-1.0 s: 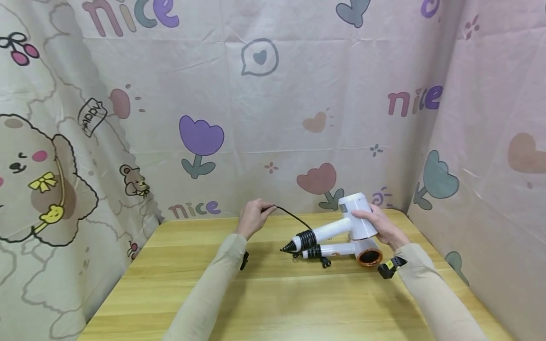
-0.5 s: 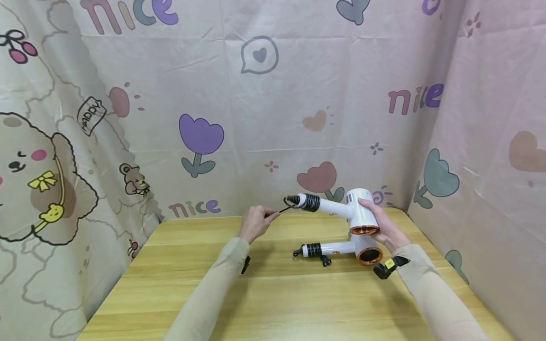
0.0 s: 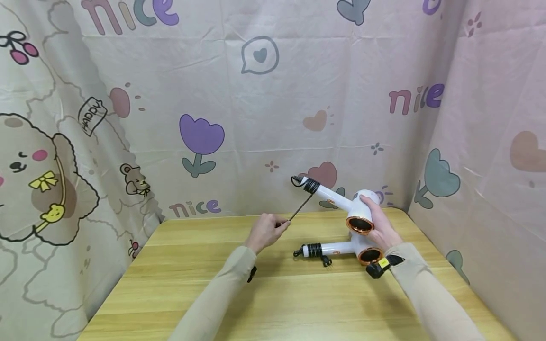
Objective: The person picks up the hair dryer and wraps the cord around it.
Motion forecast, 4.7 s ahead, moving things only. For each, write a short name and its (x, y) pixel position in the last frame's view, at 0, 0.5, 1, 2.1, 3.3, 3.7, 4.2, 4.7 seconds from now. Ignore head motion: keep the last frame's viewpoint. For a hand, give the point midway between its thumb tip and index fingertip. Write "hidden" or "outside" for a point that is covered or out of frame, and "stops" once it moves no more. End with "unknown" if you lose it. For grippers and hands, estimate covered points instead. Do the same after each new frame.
white hair dryer with black cord: (349, 206) (350, 207) (344, 211) (334, 219) (332, 220) (324, 221) (308, 231) (287, 240)
left hand: (286, 225) (292, 225) (291, 214) (280, 216) (294, 223) (289, 222) (275, 233) (259, 255)
right hand: (359, 202) (360, 199) (351, 198) (337, 204) (334, 205) (325, 207) (309, 216) (290, 226)

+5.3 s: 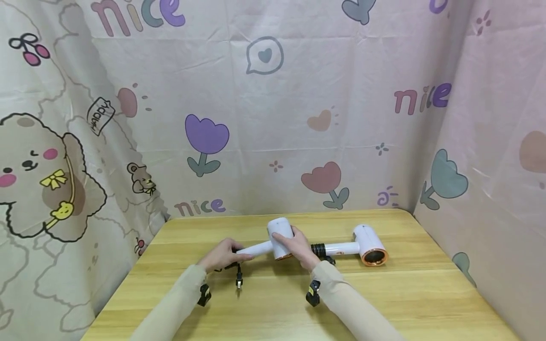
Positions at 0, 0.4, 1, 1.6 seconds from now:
white hair dryer with black cord: (270, 245) (262, 243) (260, 241) (260, 239)

